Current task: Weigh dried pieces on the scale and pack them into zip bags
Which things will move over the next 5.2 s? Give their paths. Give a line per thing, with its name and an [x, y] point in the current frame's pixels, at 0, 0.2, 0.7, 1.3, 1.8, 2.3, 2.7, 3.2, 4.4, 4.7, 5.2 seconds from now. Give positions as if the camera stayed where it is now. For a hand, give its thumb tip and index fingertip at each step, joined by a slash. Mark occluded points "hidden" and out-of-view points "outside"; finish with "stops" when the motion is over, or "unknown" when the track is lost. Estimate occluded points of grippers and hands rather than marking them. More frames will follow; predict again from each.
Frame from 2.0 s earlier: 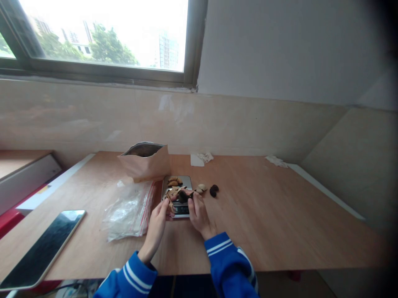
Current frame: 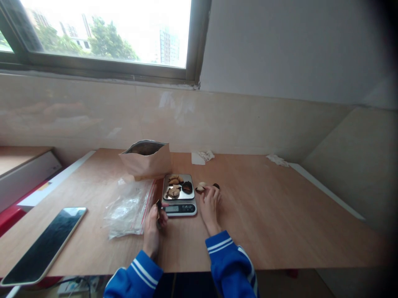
dark brown dried piece: [187, 187] [187, 187] [187, 187] [187, 187] [189, 182] [195, 183] stops
dark curved dried piece: [159, 207] [159, 207] [161, 208] [165, 205] [169, 206] [183, 202] [190, 193] stops
left hand: [156, 207]/[167, 205] [157, 207]/[167, 207] [157, 207]/[168, 210] [166, 208]/[165, 204] [172, 213]/[172, 205] [183, 216]/[187, 207] [189, 194]/[193, 190] [152, 198]/[158, 194] [149, 204]/[148, 201] [146, 203]/[147, 201] [142, 204]/[144, 199]
right hand: [205, 194]/[205, 189] [207, 194]/[206, 190] [205, 193]/[204, 191] [191, 197]/[185, 189] [192, 196]/[187, 186] [202, 190]/[200, 186] [203, 191]/[201, 188] [203, 191]/[200, 190] [206, 191]/[199, 195] [206, 191]/[199, 195] [187, 200]/[183, 201]

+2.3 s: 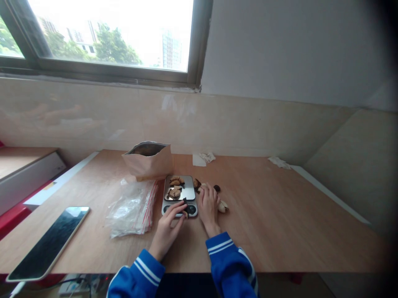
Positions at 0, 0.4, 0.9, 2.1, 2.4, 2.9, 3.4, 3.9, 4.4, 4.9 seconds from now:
clear zip bag with red seal: hidden hidden hidden [142, 207] [142, 207] [141, 199] [135, 210] [141, 200] [150, 202] [145, 205]
dark curved dried piece: [183, 203] [190, 194] stops
left hand: [183, 217]/[188, 207] [190, 195]/[193, 191] [153, 198]/[159, 194] [151, 204]/[149, 201] [147, 204]/[148, 202] [144, 204]/[146, 199] [135, 215]/[138, 205] [152, 210]/[151, 201] [140, 208]/[141, 204] [133, 208]/[133, 210]
right hand: [203, 192]/[200, 187] [204, 192]/[202, 189] [204, 192]/[200, 191] [207, 192]/[200, 196] [207, 192]/[199, 196] [188, 201]/[183, 202] [149, 209]/[143, 211] [154, 199]/[148, 201] [186, 193]/[184, 185] [192, 196]/[189, 192]

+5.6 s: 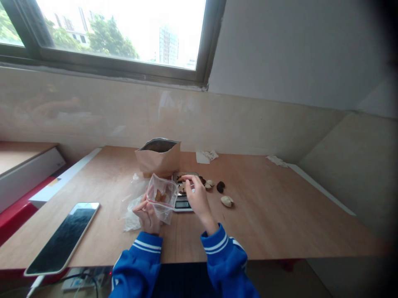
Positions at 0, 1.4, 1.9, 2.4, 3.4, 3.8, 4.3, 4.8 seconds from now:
clear zip bag with red seal: [161, 199] [159, 201] [159, 201] [158, 204] [179, 207] [189, 212] stops
left hand: [151, 205]/[148, 205] [146, 203]/[144, 203] [143, 202]/[142, 203] [147, 203]/[146, 202] [162, 197]/[155, 190] [176, 197]/[172, 196] [175, 202]/[176, 203] [171, 201]/[170, 201]
right hand: [188, 182]/[181, 179] [185, 181]/[182, 177] [180, 185]/[178, 178] [157, 196]/[152, 198] [193, 198]/[195, 188] [210, 200]/[204, 196] [212, 199]/[210, 203] [213, 202]/[207, 202]

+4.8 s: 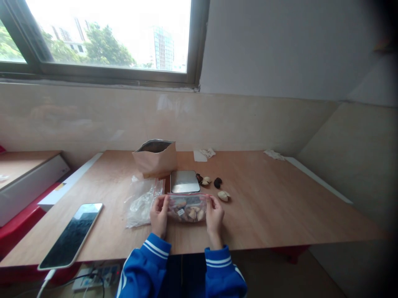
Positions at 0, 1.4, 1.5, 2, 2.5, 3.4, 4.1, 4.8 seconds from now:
right hand: [209, 197]/[204, 197] [211, 198]/[204, 195] [208, 198]/[204, 195] [208, 198]/[204, 197] [210, 198]/[207, 197] [201, 200]/[199, 198] stops

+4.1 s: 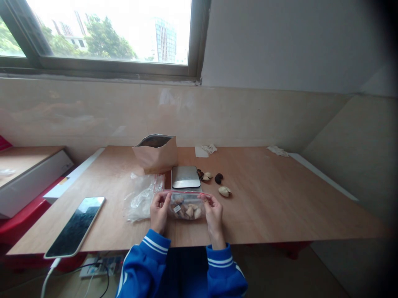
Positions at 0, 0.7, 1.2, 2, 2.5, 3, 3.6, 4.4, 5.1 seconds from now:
clear zip bag with red seal: [187, 205] [186, 206] [186, 207] [186, 209] [186, 210] [186, 211] stops
left hand: [170, 195]/[171, 195] [171, 196]/[172, 196] [174, 197]/[175, 197] [174, 197]/[175, 197] [177, 200]/[176, 200] [177, 200]/[176, 200] [180, 203]/[180, 204] [180, 203]/[180, 205] [183, 205]/[183, 203]
right hand: [203, 195]/[200, 196] [201, 196]/[197, 196] [197, 198]/[195, 197] [198, 199]/[196, 199] [194, 201]/[192, 200] [194, 201]/[193, 203] [191, 204]/[189, 203] [189, 204]/[190, 205] [191, 203]/[191, 207]

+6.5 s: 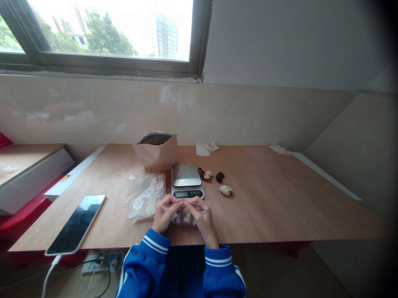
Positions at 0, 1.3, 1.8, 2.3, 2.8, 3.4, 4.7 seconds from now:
clear zip bag with red seal: [183, 213] [185, 210] [183, 211] [214, 199] [254, 185] stops
left hand: [183, 202]/[181, 206] [174, 196]/[182, 198] [162, 192]/[176, 201] [157, 192]/[181, 195] [159, 193]/[180, 203] [160, 194]/[180, 204] [162, 195]/[182, 207]
right hand: [186, 203]/[186, 206] [204, 194]/[193, 202] [206, 196]/[192, 200] [244, 186]/[227, 192] [266, 165]/[266, 171] [225, 182]/[230, 173] [205, 179]/[207, 170]

